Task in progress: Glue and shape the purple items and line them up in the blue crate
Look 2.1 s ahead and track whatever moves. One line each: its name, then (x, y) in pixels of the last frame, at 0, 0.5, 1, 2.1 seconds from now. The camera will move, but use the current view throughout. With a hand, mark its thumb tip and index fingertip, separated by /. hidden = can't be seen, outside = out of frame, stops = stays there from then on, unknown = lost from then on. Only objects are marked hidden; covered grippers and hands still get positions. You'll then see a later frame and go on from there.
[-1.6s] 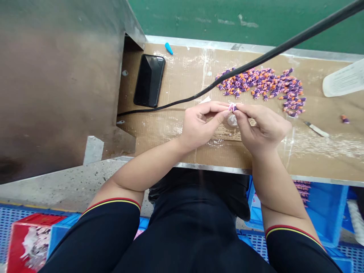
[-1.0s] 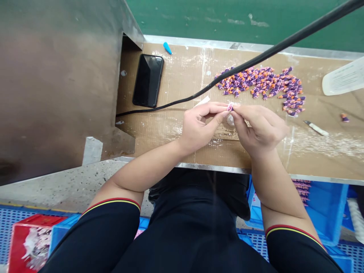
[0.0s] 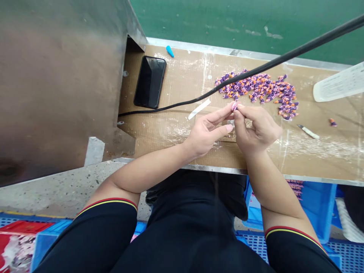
small purple and orange toy figure: (234, 107) (235, 106) (237, 113) (259, 199)
left hand: (233, 132)/(238, 106) (233, 131)/(238, 104) (234, 138)/(239, 110) (245, 138)/(240, 116)
right hand: (234, 113)/(232, 109) (236, 112)/(232, 110) (241, 117)/(235, 112) (257, 204)/(258, 208)

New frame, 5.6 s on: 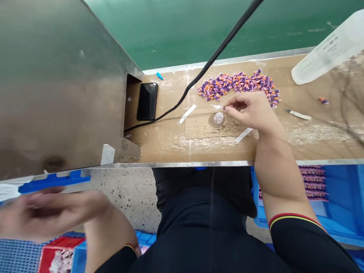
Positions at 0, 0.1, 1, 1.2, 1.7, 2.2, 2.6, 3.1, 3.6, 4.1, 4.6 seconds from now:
small purple and orange toy figure: (224, 109) (221, 114) (220, 115) (221, 113) (213, 110) (210, 113) (215, 108) (209, 108) (205, 110) stops
small flat pink piece: hidden (124, 178) (208, 116) (206, 117) (204, 110) (204, 116) (205, 111) (202, 108) stops
right hand: (227, 108)/(222, 110) (223, 115)/(220, 116) (221, 116)/(220, 118) (221, 112)/(219, 115) (211, 108)/(213, 110) (207, 110)/(212, 112) (212, 106)/(215, 107) (207, 111)/(207, 108) (206, 112)/(204, 112) (206, 113)/(205, 115) (204, 114)/(204, 112)

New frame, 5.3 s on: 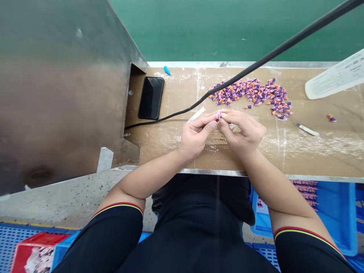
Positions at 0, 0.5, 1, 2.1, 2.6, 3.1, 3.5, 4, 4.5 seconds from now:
small purple and orange toy figure: (219, 116) (283, 141) (283, 152) (268, 202) stops
left hand: (218, 123)/(221, 115) (215, 120)/(215, 108) (215, 124)/(214, 116) (209, 132)/(211, 120) (210, 131)/(211, 120) (211, 133)/(213, 121) (206, 128)/(208, 118) (208, 129)/(211, 120) (206, 127)/(208, 118)
right hand: (218, 119)/(215, 119) (281, 139)/(276, 139) (280, 153)/(281, 148) (268, 206)/(262, 202) (268, 207)/(261, 207) stops

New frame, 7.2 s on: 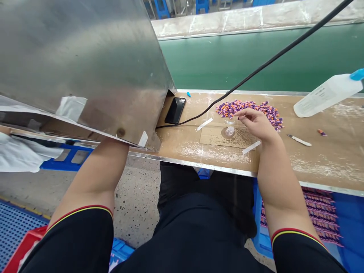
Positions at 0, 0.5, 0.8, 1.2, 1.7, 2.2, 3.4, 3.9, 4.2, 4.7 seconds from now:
small purple and orange toy figure: (232, 116) (232, 128) (232, 128) (231, 128) (237, 115) (225, 121) (223, 122) (223, 122) (223, 122) (223, 118)
small flat pink piece: hidden hidden hidden hidden (225, 123) (219, 122) (220, 122) (218, 121) (218, 122) (220, 117)
right hand: (238, 118)/(232, 117) (234, 128)/(231, 129) (234, 129)/(230, 131) (234, 129)/(230, 131) (237, 116)/(235, 115) (223, 121)/(225, 121) (221, 122)/(222, 122) (222, 123)/(222, 122) (221, 122)/(223, 122) (223, 121)/(221, 119)

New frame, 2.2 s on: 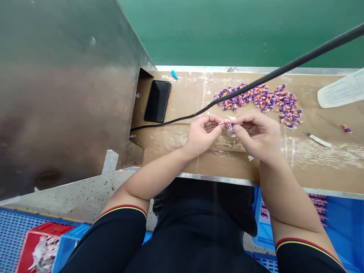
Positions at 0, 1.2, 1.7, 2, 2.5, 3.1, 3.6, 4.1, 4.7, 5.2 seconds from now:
left hand: (231, 126)/(223, 124) (226, 127)/(224, 126) (224, 122)/(221, 122) (229, 126)/(223, 126) (228, 123)/(226, 121) (225, 119)/(220, 119) (226, 116)/(221, 121) (227, 123)/(225, 124) (233, 129)/(228, 127) (229, 130)/(229, 125)
right hand: (229, 127)/(231, 125) (226, 126)/(227, 127) (227, 127)/(227, 127) (226, 127)/(228, 127) (228, 125)/(226, 123) (236, 130)/(232, 133) (228, 125)/(225, 124) (227, 124)/(224, 126) (224, 130)/(225, 127) (225, 129)/(225, 126)

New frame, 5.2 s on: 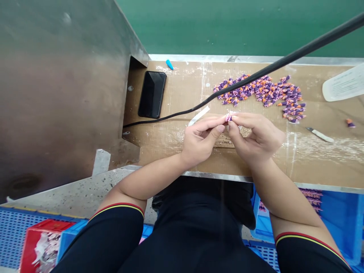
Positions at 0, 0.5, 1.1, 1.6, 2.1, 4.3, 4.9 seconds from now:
small purple and orange toy figure: (229, 118) (233, 118) (255, 162) (303, 198) (274, 206) hidden hidden
left hand: (231, 127)/(230, 120) (230, 128)/(232, 117) (224, 118)/(227, 115) (225, 125)/(223, 120) (223, 132)/(224, 122) unknown
right hand: (225, 125)/(226, 122) (234, 122)/(232, 121) (264, 165)/(253, 156) (300, 195)/(297, 195) (267, 205)/(268, 208) (260, 101)/(260, 101) (258, 103)/(257, 104)

